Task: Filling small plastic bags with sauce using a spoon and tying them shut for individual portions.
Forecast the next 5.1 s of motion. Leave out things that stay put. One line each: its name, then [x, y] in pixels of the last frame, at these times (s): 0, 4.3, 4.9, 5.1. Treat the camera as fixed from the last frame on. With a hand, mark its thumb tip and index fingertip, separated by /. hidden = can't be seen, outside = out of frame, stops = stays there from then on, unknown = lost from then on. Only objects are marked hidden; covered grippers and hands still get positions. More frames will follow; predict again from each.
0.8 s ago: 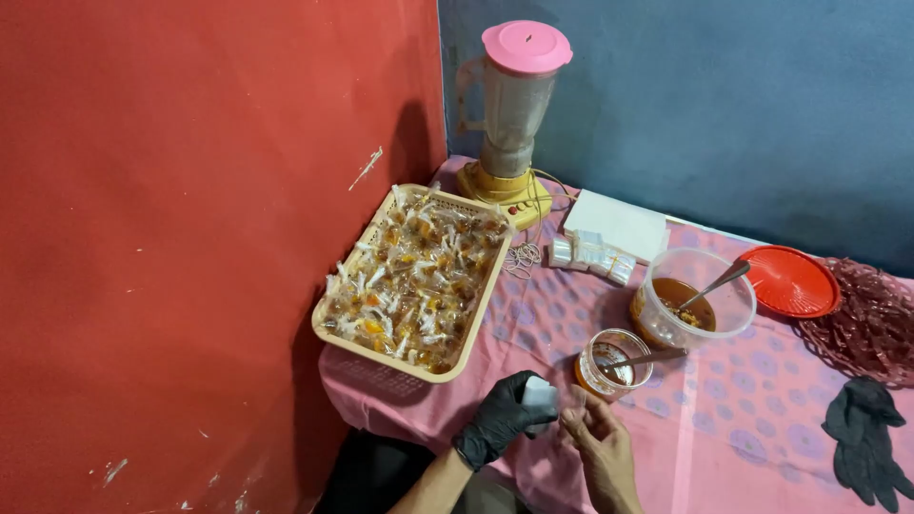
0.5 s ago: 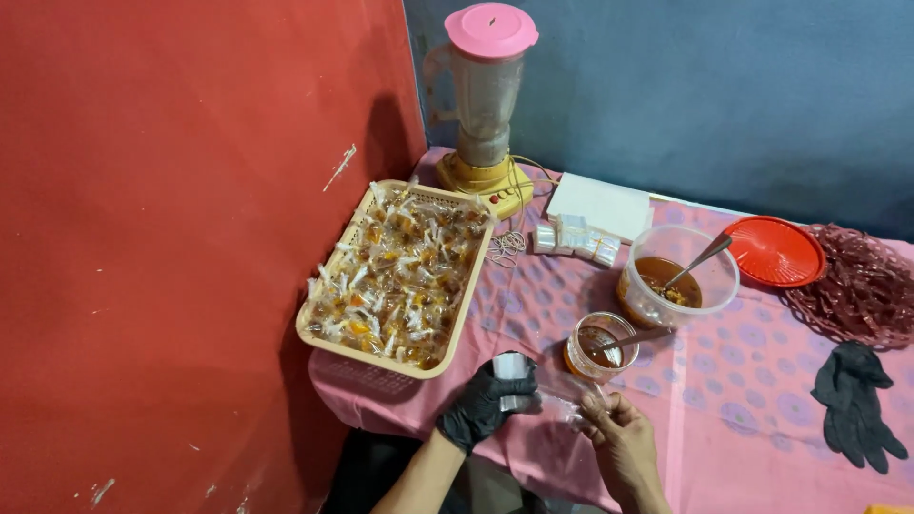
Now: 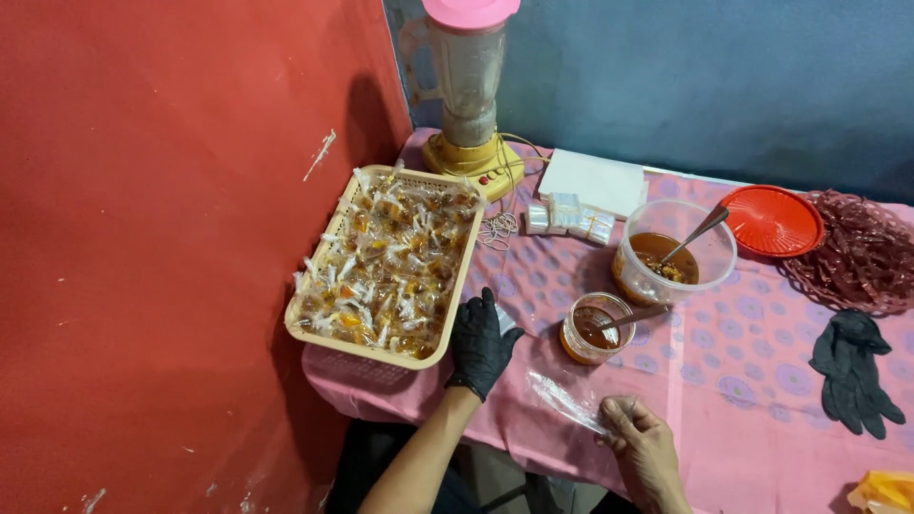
clear plastic sauce bag: [567, 401] [543, 355] [529, 361] [525, 369]
small clear plastic sauce cup: [597, 328] [597, 328] [585, 321] [566, 325]
left hand: [525, 329]/[486, 290] [510, 353]/[512, 347] [491, 369]/[490, 359] [490, 369]/[486, 361]
right hand: [607, 403]/[602, 408] [593, 395]/[601, 420] [554, 346]/[613, 310] [539, 348]/[594, 309]

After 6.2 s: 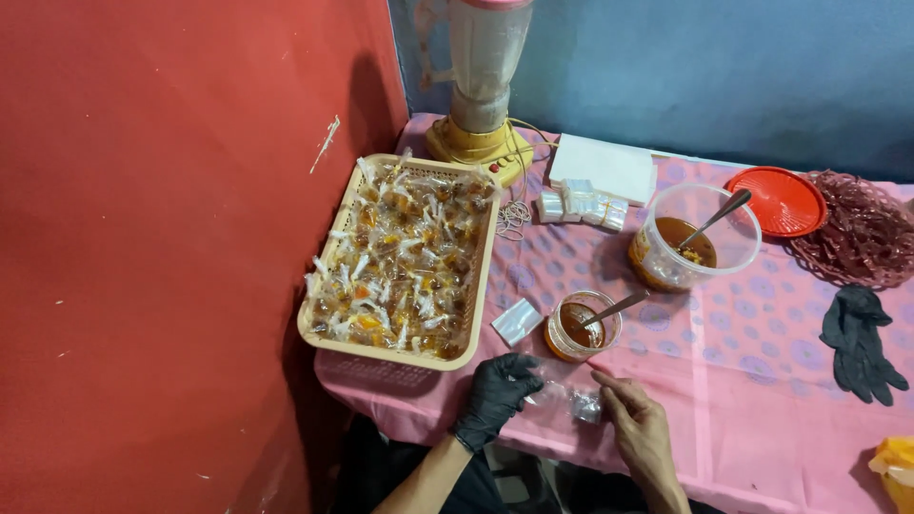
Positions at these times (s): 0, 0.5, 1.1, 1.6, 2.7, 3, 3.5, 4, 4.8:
clear plastic sauce bag: [571, 400] [642, 402] [578, 422] [552, 401] [535, 406] [558, 403] [533, 399] [540, 396] [551, 385]
clear empty plastic bag: [541, 385] [523, 364] [502, 360] stops
left hand: [543, 380]/[540, 364] [527, 371]/[492, 329] [607, 434]/[584, 406] [539, 389]/[542, 382] [522, 406]/[516, 391] [547, 410]/[541, 404] [519, 396]/[522, 377] [534, 397]/[538, 393] [537, 371]/[545, 366]
right hand: [603, 391]/[594, 373] [674, 397]/[669, 390] [583, 409]/[589, 419] [563, 407]/[562, 406] [550, 416]/[555, 385] [567, 398]/[589, 375] [541, 408]/[556, 397] [536, 402]/[544, 414] [561, 392]/[554, 395]

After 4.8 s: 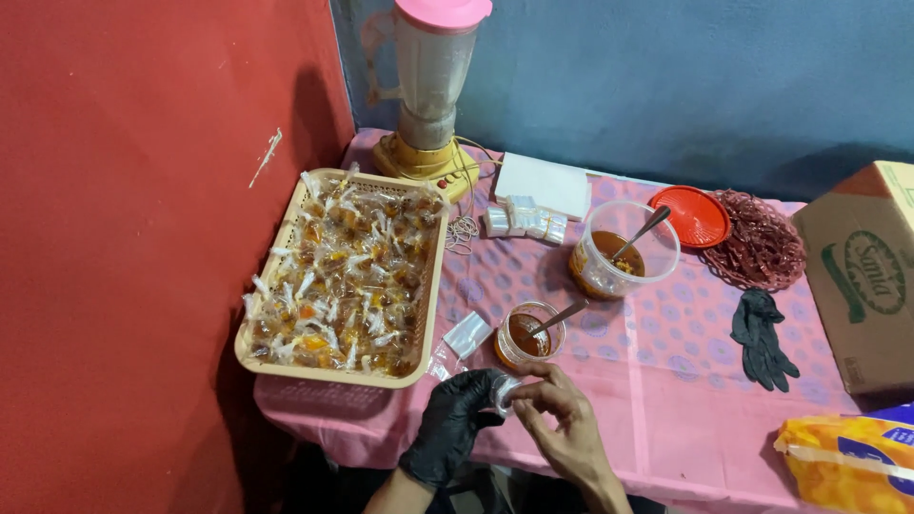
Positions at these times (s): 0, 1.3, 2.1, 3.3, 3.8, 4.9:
clear plastic sauce bag: [504, 394] [495, 344] [492, 332] [494, 327] [504, 328] [494, 325]
metal spoon: [554, 320] [542, 321] [564, 327] [568, 324] [577, 315] [570, 316]
left hand: [490, 381]/[497, 376] [475, 331]/[478, 315] [470, 321]/[474, 317] [472, 320]/[475, 323] [483, 317]/[484, 314] [472, 318]/[475, 313]
right hand: [515, 400]/[508, 404] [559, 310]/[545, 316] [620, 301]/[599, 313] [627, 302]/[603, 313] [650, 290]/[622, 301] [627, 294]/[603, 305]

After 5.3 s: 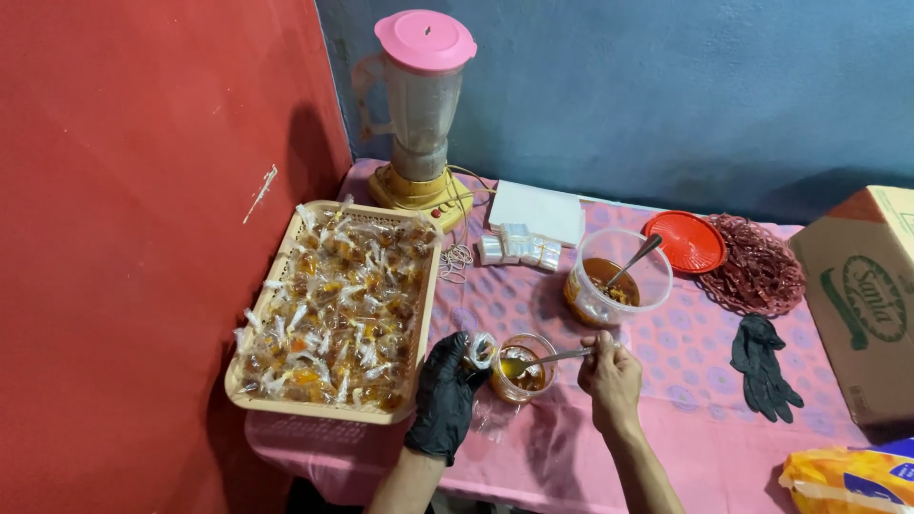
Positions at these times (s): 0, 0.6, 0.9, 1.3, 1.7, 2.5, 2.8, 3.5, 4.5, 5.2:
clear plastic sauce bag: [481, 353] [495, 359] [498, 352] [492, 351] [493, 351] [512, 371] [504, 382] [514, 397] [536, 416] [521, 389]
metal spoon: [550, 358] [557, 341] [539, 341] [573, 344] [547, 350] stops
left hand: [460, 345]/[463, 338] [479, 349]/[479, 346] [510, 369]/[500, 351] [478, 345]/[478, 342] [510, 364]/[491, 337] [507, 376]/[503, 384] [505, 384]/[505, 381] [512, 405]/[501, 365] [525, 416]/[526, 426] [510, 397]/[509, 401]
right hand: [607, 331]/[584, 343] [629, 312]/[605, 329] [592, 331]/[569, 331] [657, 327]/[629, 337] [574, 347]/[597, 322] [521, 376]/[517, 372] [514, 380]/[513, 380] [493, 409]/[493, 391] [562, 397]/[564, 387] [560, 368]/[543, 357]

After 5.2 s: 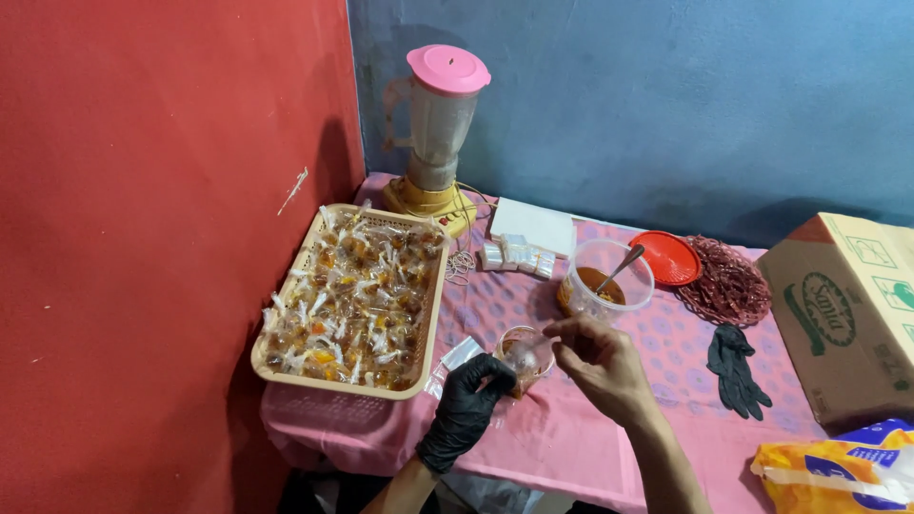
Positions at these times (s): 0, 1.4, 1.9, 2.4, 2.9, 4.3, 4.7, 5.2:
clear plastic sauce bag: [523, 366] [516, 343] [518, 333] [527, 339] [520, 331] [521, 340] [522, 338] [493, 390]
left hand: [512, 376]/[511, 379] [511, 351]/[528, 353] [504, 341]/[522, 360] [521, 347]/[538, 343] [519, 337]/[547, 322] [521, 318]/[538, 334] [525, 312]/[543, 330] [521, 376]/[511, 398]
right hand: [558, 345]/[543, 335] [528, 299]/[527, 316] [537, 294]/[528, 310] [532, 308]/[521, 328] [560, 289]/[543, 289] [552, 328]/[531, 312] [551, 331]/[537, 350] [531, 378]/[521, 364]

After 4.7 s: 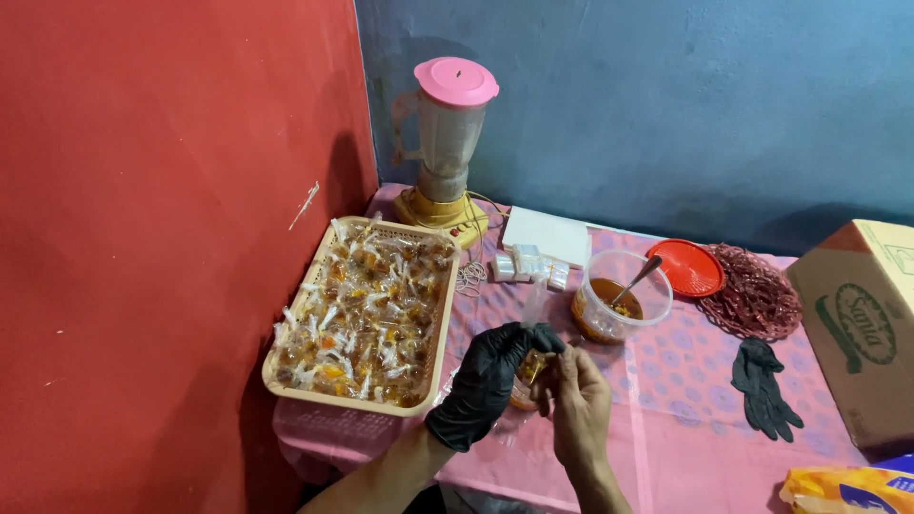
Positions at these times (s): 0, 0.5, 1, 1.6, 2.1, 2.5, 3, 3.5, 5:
clear plastic sauce bag: [533, 358] [503, 411] [535, 406] [528, 385] [526, 408] [514, 417] [508, 420] [507, 418] [524, 473]
left hand: [536, 333]/[555, 350] [532, 398]/[522, 420] [530, 387]/[536, 379] [520, 361]/[520, 364] [525, 397]/[525, 389] [518, 397]/[518, 395] [510, 401]/[514, 398] [504, 397]/[511, 395] [542, 450]/[532, 459]
right hand: [564, 350]/[549, 369] [543, 399]/[532, 384] [557, 368]/[549, 372] [528, 382]/[517, 377] [531, 391]/[534, 397] [525, 409]/[526, 416] [514, 417]/[527, 390] [513, 414]/[532, 369] [531, 362]/[525, 374]

